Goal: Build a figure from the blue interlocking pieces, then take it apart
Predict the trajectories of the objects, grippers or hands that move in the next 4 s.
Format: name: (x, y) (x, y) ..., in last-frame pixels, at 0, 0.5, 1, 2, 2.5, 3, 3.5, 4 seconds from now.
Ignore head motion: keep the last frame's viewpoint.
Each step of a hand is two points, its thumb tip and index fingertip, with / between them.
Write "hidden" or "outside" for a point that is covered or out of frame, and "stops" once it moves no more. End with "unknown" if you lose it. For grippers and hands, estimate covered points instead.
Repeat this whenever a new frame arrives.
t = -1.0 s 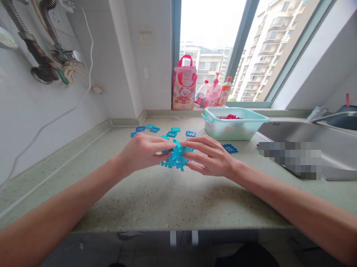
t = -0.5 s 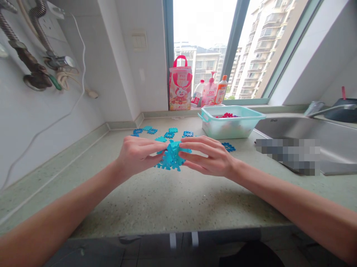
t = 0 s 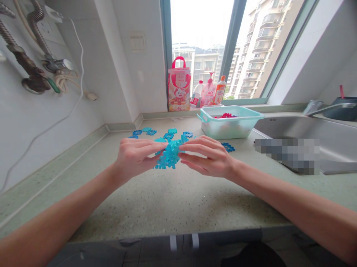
blue interlocking tile figure: (170, 155) (170, 158) (172, 159) (170, 160) (169, 159) (177, 154) (179, 153) (176, 160)
left hand: (168, 154)/(169, 151) (170, 154)/(168, 154) (169, 154)/(170, 154) (168, 152)/(169, 153) (171, 152)/(170, 149) (175, 166)/(176, 156) (175, 144)/(172, 157) (177, 147)/(164, 165)
right hand: (184, 162)/(177, 161) (180, 162)/(174, 153) (184, 160)/(173, 154) (182, 165)/(171, 157) (177, 163)/(172, 147) (184, 160)/(182, 144) (183, 143)/(183, 145) (178, 149)/(186, 157)

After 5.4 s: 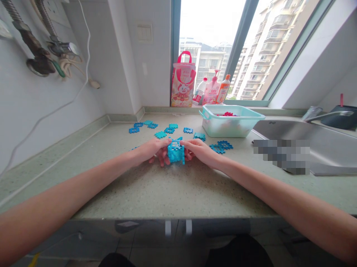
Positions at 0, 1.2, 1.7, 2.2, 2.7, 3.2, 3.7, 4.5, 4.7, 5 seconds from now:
blue interlocking tile figure: (176, 152) (175, 150) (175, 148) (176, 143) (176, 146) (178, 150) (174, 151) (173, 153) (173, 156) (175, 162)
left hand: (176, 139)/(165, 157) (173, 160)/(172, 148) (173, 159)/(172, 142) (175, 153)/(172, 137) (176, 142)/(168, 151) (178, 146)/(171, 151) (172, 144)/(166, 152) (174, 147)/(174, 150) (176, 147)/(176, 153) (180, 153)/(176, 161)
right hand: (178, 141)/(186, 155) (181, 160)/(178, 149) (181, 158)/(177, 149) (184, 138)/(177, 147) (181, 164)/(178, 126) (184, 161)/(176, 130) (186, 145)/(181, 135) (185, 140)/(177, 134) (182, 149)/(176, 142) (184, 150)/(180, 148)

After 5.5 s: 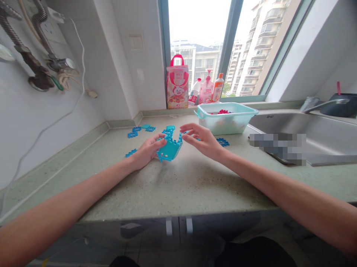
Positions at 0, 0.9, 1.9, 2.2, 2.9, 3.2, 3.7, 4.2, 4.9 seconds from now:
blue interlocking tile figure: (169, 148) (173, 149) (172, 148) (172, 147) (178, 148) stops
left hand: (168, 140)/(170, 139) (173, 151)/(173, 136) (169, 155)/(170, 135) (169, 154)/(168, 133) (172, 155)/(169, 148) (172, 155)/(170, 149) (168, 158)/(170, 147) (170, 159)/(174, 157) (172, 159)/(171, 137)
right hand: (182, 136)/(180, 130) (180, 149)/(181, 144) (180, 156)/(176, 142) (182, 153)/(179, 142) (190, 147)/(179, 133) (178, 149)/(174, 143) (185, 155)/(174, 144) (190, 151)/(186, 144) (186, 153)/(178, 137)

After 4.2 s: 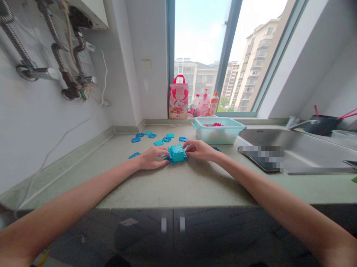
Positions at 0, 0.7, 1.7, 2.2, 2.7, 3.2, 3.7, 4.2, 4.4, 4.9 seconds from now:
blue interlocking tile figure: (177, 154) (175, 155) (177, 155) (175, 156) (169, 155) (166, 157) (167, 156) (163, 150) hidden hidden
turquoise square tile: hidden hidden hidden hidden (188, 139) (184, 150) (183, 152) (179, 153) (181, 163) (181, 166)
left hand: (168, 163)/(172, 162) (171, 163)/(171, 144) (174, 161)/(174, 154) (175, 161)/(171, 157) (168, 158)/(165, 156) (155, 150)/(161, 143) (165, 155)/(165, 152) (163, 156)/(164, 151) (170, 162)/(174, 151) (174, 171)/(181, 168)
right hand: (186, 157)/(183, 151) (182, 158)/(176, 144) (178, 150)/(177, 151) (180, 154)/(178, 154) (189, 142)/(189, 141) (187, 149)/(183, 148) (186, 152)/(183, 149) (185, 155)/(181, 151) (180, 155)/(177, 156) (196, 166)/(191, 159)

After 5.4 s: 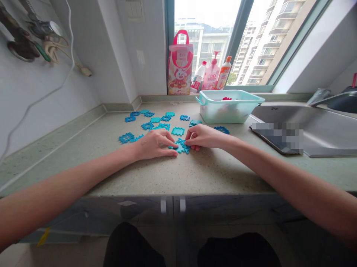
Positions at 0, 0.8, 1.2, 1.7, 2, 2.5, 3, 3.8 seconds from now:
turquoise square tile: (181, 147) (193, 140) (190, 140) (187, 140) (186, 138) (187, 152) (178, 151) (179, 149)
blue triangular piece: (187, 148) (201, 141) (199, 141) (196, 140) (196, 138) (197, 150) (187, 147) (188, 148)
blue triangular piece: (138, 139) (138, 139) (138, 139) (138, 139) (142, 139) (167, 157) (171, 151) (171, 150)
turquoise square tile: (178, 131) (172, 141) stops
left hand: (177, 154)/(180, 149) (174, 147)/(177, 142) (174, 151)/(174, 145) (145, 115)/(145, 116) (149, 134)/(143, 134) (171, 151)/(156, 156) (171, 158)/(157, 154) (169, 155)/(165, 148)
right hand: (185, 146)/(187, 145) (202, 138)/(205, 138) (200, 138)/(204, 139) (197, 137)/(202, 139) (195, 133)/(198, 135) (194, 156)/(191, 151) (183, 156)/(177, 154) (189, 153)/(188, 148)

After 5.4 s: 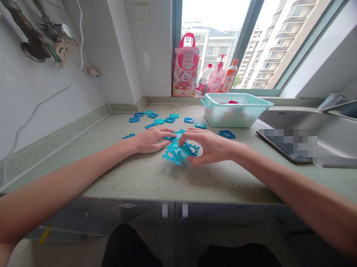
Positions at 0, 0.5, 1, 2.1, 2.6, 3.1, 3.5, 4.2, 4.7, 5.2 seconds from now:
turquoise square tile: (181, 153) (176, 140) (177, 139) (191, 139) stops
blue triangular piece: (191, 150) (192, 139) (191, 142) hidden hidden hidden hidden hidden hidden hidden
turquoise square tile: (174, 146) (178, 158) (180, 167) hidden hidden hidden hidden hidden hidden hidden
turquoise square tile: (160, 122) (160, 122) (160, 122) (160, 122) (160, 122) (162, 110) (185, 140) (182, 141) stops
turquoise square tile: (201, 126) (201, 126) (201, 126) (197, 122) (180, 143) (182, 141) hidden hidden hidden hidden
left hand: (170, 143)/(178, 140) (170, 154)/(171, 152) (173, 175)/(183, 176) (164, 124)/(166, 116) (157, 123)/(158, 121) (164, 115)/(163, 107) (187, 143)/(190, 142) (149, 108)/(154, 102) (146, 116)/(144, 114) (174, 115)/(175, 112)
right hand: (191, 158)/(182, 150) (187, 144)/(184, 141) (185, 150)/(182, 145) (195, 126)/(194, 120) (182, 150)/(178, 143) (187, 148)/(184, 141) (199, 117)/(196, 122) (194, 125)/(190, 126) (190, 136)/(182, 135) (194, 136)/(187, 127)

